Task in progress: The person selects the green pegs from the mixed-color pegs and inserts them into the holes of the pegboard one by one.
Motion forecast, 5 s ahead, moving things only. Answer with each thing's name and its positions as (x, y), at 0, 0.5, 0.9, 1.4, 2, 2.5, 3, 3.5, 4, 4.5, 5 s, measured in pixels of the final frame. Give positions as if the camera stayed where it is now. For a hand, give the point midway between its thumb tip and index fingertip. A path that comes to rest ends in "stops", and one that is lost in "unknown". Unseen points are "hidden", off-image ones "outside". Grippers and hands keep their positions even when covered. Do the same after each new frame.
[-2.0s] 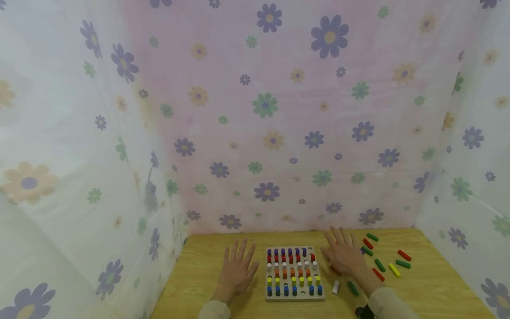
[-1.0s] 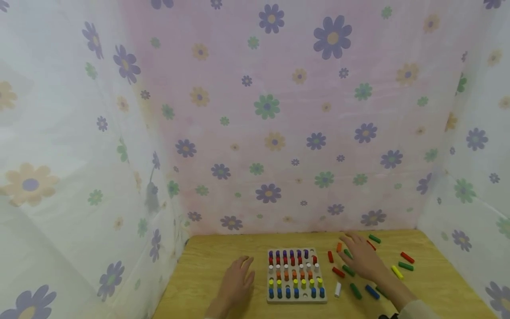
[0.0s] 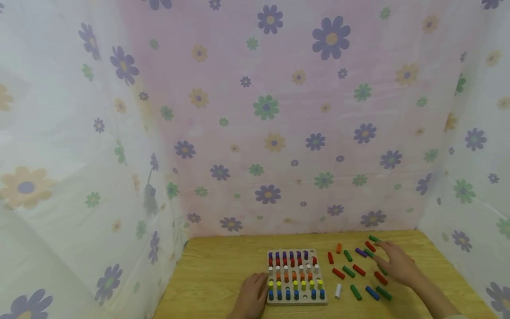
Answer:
green wooden peg: (374, 238) (374, 238) (374, 238) (374, 238) (374, 238) (374, 238) (374, 238) (374, 237) (368, 239) (356, 245) (341, 251)
right hand: (367, 251) (379, 247) (380, 245) (380, 241) (376, 241) (373, 246) unknown

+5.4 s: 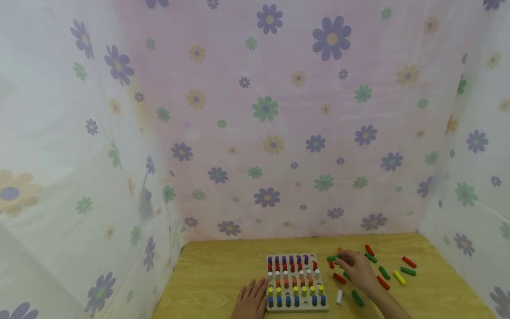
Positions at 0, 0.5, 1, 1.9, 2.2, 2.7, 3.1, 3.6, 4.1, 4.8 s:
green wooden peg: (332, 259) (319, 258) (305, 257) (283, 251) (278, 251) (272, 253) (272, 255) (271, 256) (271, 256) hidden
right hand: (329, 258) (316, 255) (301, 254) (279, 248) (274, 247) (268, 250) (267, 251) (266, 253) stops

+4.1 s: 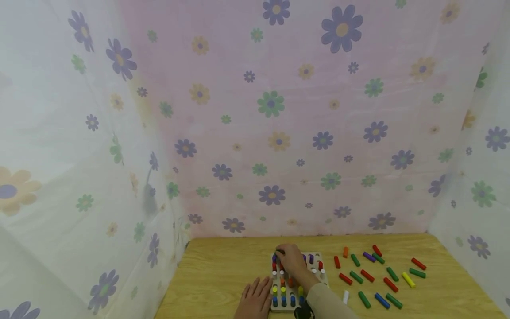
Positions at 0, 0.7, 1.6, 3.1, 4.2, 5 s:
right hand: (270, 251) (268, 252) (276, 249) (327, 257) (368, 256) (375, 257)

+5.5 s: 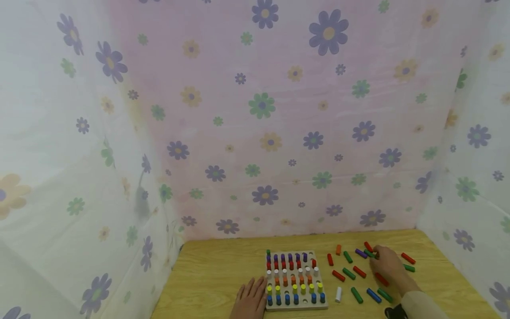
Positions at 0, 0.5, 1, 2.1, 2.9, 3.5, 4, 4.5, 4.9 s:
green wooden peg: (370, 254) (370, 254) (370, 254) (369, 249) (356, 245) (340, 248) (325, 248) (314, 248) (307, 248)
right hand: (367, 255) (367, 258) (366, 259) (367, 253) (353, 249) (336, 249) (322, 249) (310, 249) (304, 249)

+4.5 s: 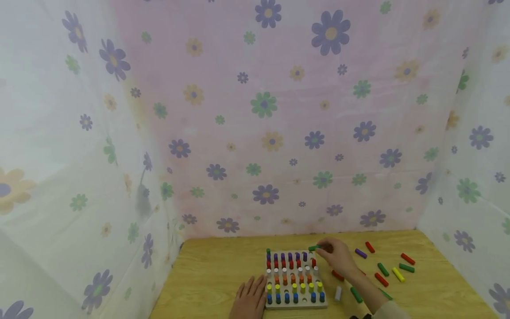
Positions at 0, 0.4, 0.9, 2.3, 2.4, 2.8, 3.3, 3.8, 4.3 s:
green wooden peg: (314, 247) (307, 248) (294, 248) (277, 251) stops
right hand: (310, 248) (304, 248) (291, 248) (272, 247) (272, 248) (272, 250) stops

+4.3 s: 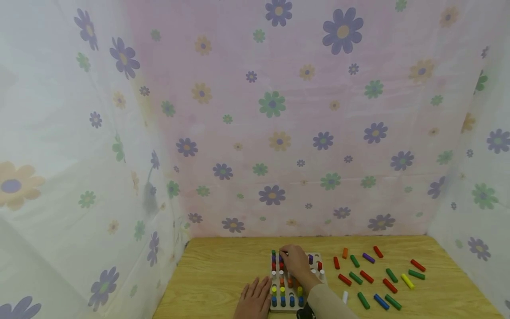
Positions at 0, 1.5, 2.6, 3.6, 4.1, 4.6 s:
right hand: (274, 251) (299, 254) (342, 258) (400, 266) (413, 273) (412, 275)

